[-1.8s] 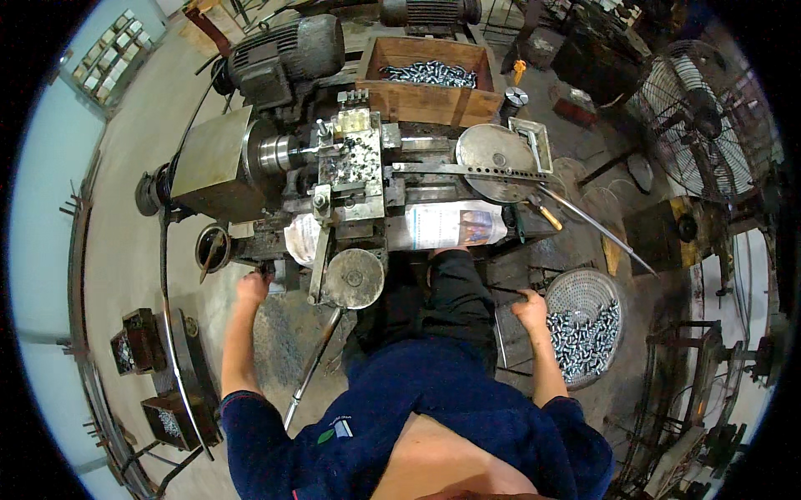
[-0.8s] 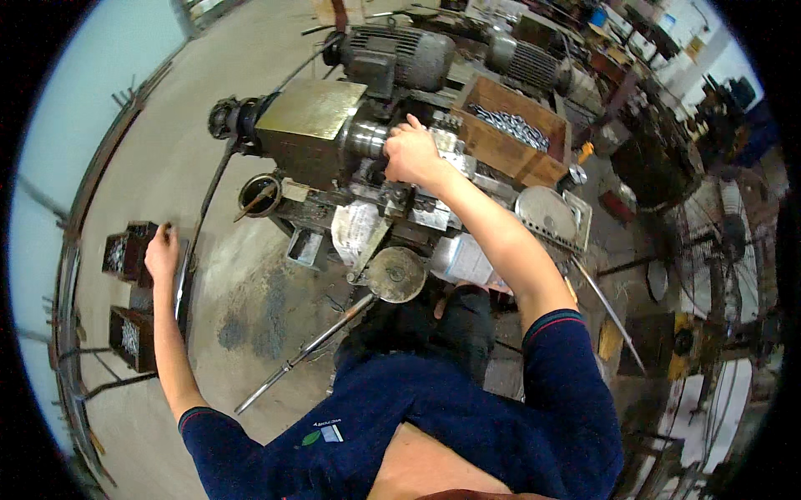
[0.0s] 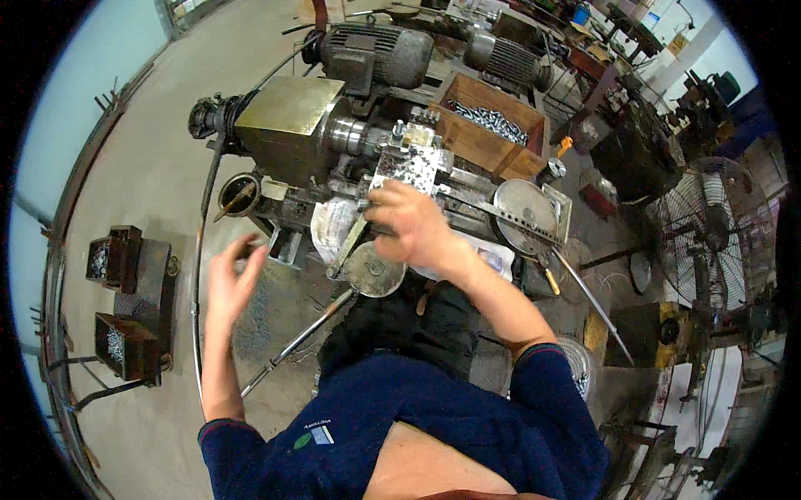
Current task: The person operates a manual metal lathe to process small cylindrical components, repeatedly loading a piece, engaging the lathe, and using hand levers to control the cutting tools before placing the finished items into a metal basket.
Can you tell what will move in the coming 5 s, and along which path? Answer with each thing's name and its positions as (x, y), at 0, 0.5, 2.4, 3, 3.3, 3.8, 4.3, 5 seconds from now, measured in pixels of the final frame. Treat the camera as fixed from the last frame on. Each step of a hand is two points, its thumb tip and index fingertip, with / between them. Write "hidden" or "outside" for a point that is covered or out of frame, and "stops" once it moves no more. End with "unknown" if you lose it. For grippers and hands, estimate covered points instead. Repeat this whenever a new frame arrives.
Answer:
small cylindrical metal component: hidden (396, 244) (411, 252) stops
left hand: (265, 250)/(257, 243) (385, 232)/(398, 251) (396, 243)/(407, 264) (395, 242)/(405, 270) (394, 243)/(403, 268) (395, 244)/(407, 268) (397, 245)/(407, 269) (401, 250)/(406, 270)
right hand: (383, 241)/(373, 216) (408, 287)/(400, 257) (415, 287)/(409, 265) stops

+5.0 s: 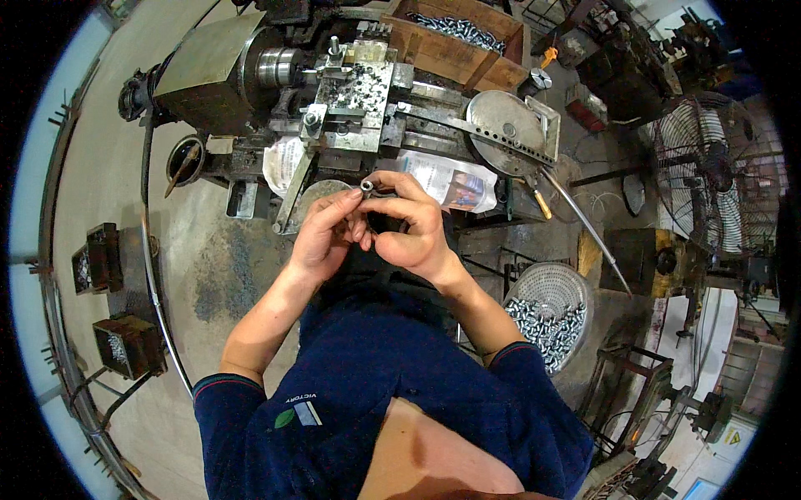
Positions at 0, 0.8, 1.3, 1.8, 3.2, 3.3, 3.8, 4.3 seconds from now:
small cylindrical metal component: (367, 187) (369, 186) (373, 201) (422, 158) hidden hidden hidden hidden
small cylindrical metal component: hidden hidden hidden hidden hidden hidden (381, 184) (352, 181)
left hand: (351, 190)/(361, 213) (356, 193)/(368, 211) (360, 195)/(367, 218) (299, 203)/(314, 207) (149, 236)/(138, 229) (144, 241)/(133, 233) (324, 164)/(316, 160) (339, 182)/(337, 193)
right hand: (377, 238)/(367, 207) (385, 237)/(372, 205) (377, 239)/(370, 213) (436, 194)/(423, 169) (530, 308)/(533, 310) (534, 303)/(538, 306) (394, 241)/(386, 200) (360, 234)/(341, 202)

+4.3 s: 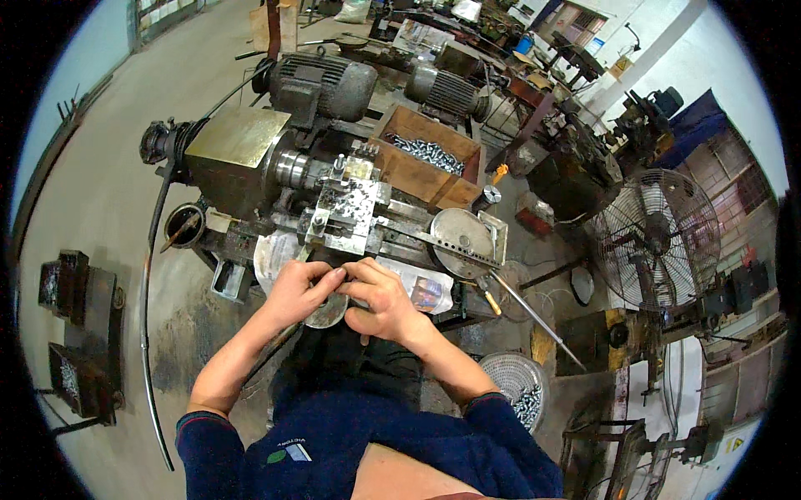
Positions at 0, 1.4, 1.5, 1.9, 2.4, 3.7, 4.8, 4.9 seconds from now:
long steel carriage feed lever: (539, 320) (539, 320) (539, 320) (539, 320) (539, 320) (468, 361) (536, 323) (536, 323)
steel cross-slide lever with disc: (267, 355) (267, 355) (267, 355) (267, 355) (267, 355) (255, 359) (255, 366) (255, 366)
long curved collet lever: (144, 312) (145, 262) (133, 257) (112, 258) (139, 254) stops
small cylindrical metal component: (343, 275) hidden hidden hidden (310, 176) stops
left hand: (340, 272)/(334, 282) (152, 334)/(145, 335) (129, 335)/(122, 331) (107, 295)/(99, 282) (214, 284)/(215, 275) (259, 366)/(267, 356) (222, 276)/(209, 275) (228, 273)/(217, 283)
right hand: (352, 314)/(340, 287) (317, 193)/(317, 183) (319, 192)/(321, 182) (332, 194)/(325, 175) (483, 298)/(482, 282) (459, 388)/(466, 389) (450, 370)/(456, 358) (449, 372)/(455, 361)

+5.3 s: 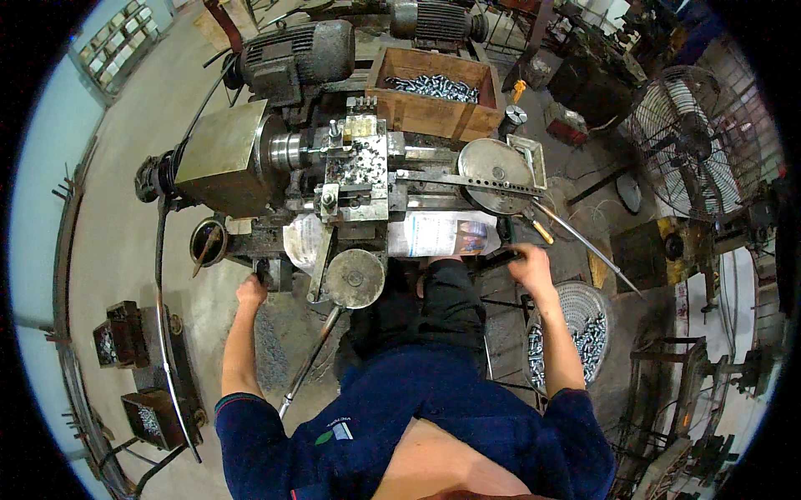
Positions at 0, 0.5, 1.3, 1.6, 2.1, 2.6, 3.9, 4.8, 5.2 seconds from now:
long curved collet lever: (159, 306) (159, 306) (174, 284) (171, 265) (187, 263) (204, 274) (247, 308) stops
small cylindrical metal component: (313, 151) hidden hidden (403, 111) hidden hidden hidden hidden hidden
small cylindrical metal component: hidden hidden hidden hidden hidden hidden (545, 298) (328, 245) (352, 270)
left hand: (267, 284)/(255, 281) (150, 299)/(144, 297) (201, 339)/(186, 341) (194, 318)/(193, 317) (185, 306)/(184, 310) (195, 313)/(194, 311) (192, 313)/(178, 305) (348, 256)/(353, 256) (359, 272)/(356, 282)
right hand: (513, 264)/(514, 247) (321, 174)/(320, 161) (320, 171)/(323, 159) (411, 131)/(413, 115) (486, 291)/(494, 271) (547, 320)/(550, 320) (546, 305)/(546, 307) (375, 307)/(376, 291) (384, 310)/(374, 295)

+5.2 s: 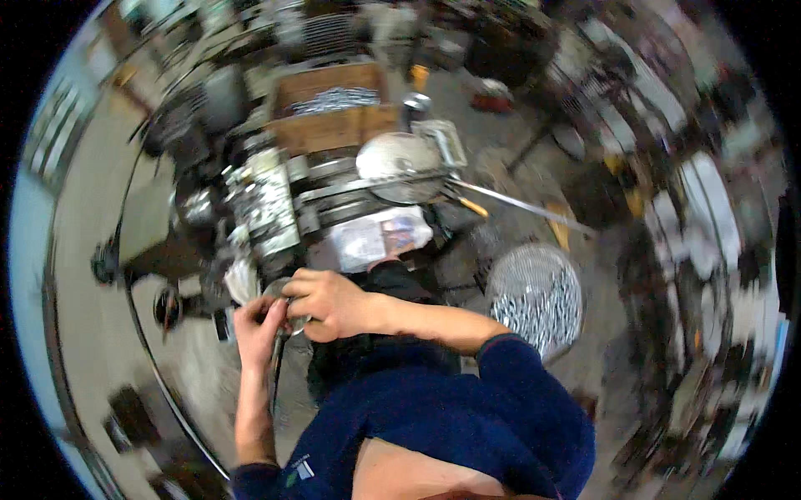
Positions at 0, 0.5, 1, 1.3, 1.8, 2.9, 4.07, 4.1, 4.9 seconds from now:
steel cross-slide lever with disc: (275, 375) (275, 375) (275, 375) (275, 375) (275, 375) (275, 375) (275, 386) (275, 383) (272, 402)
long curved collet lever: (159, 375) (159, 375) (138, 372) (141, 367) (132, 388) (140, 383) stops
small cylindrical metal component: (283, 300) hidden hidden hidden hidden (222, 202) stops
left hand: (280, 300)/(283, 310) (150, 381)/(144, 371) (193, 404)/(181, 407) (194, 406)/(183, 407) (153, 423)/(148, 421) (249, 373)/(243, 361) (289, 386)/(286, 379) (290, 385)/(287, 377) (232, 321)/(229, 332)
right hand: (310, 330)/(296, 318) (240, 231)/(233, 222) (237, 216)/(235, 206) (237, 212)/(235, 202) (228, 219)/(216, 207) (527, 232)/(534, 226) (531, 220)/(539, 213) (532, 211)/(540, 204) (456, 289)/(456, 276)

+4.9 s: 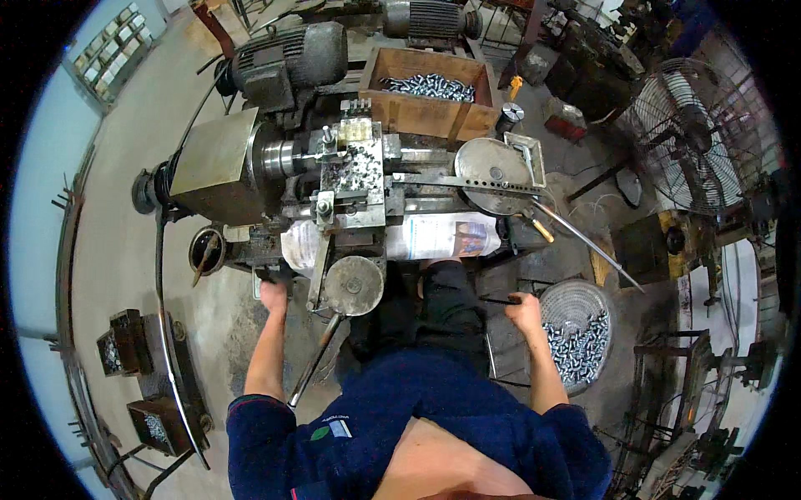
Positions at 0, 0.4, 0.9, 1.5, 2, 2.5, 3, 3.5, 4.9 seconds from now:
long curved collet lever: (160, 312) (160, 312) (164, 298) (190, 323) (183, 278) (177, 276) (177, 286) (204, 336) (183, 297)
small cylindrical metal component: hidden hidden hidden hidden hidden hidden hidden (394, 264) (318, 154)
left hand: (275, 273)/(268, 282) (264, 290)/(258, 286) (158, 330)/(160, 338) (208, 333)/(205, 344) (195, 322)/(197, 329) (186, 312)/(189, 319) (190, 329)/(172, 318) (384, 258)/(404, 277) (215, 354)/(211, 358)
right hand: (509, 307)/(513, 294) (476, 214)/(468, 190) (319, 174)/(320, 165) (327, 152)/(335, 143) (514, 169)/(515, 145) (554, 335)/(557, 335) (561, 314)/(561, 312) (426, 306)/(399, 271) (326, 165)/(322, 153)

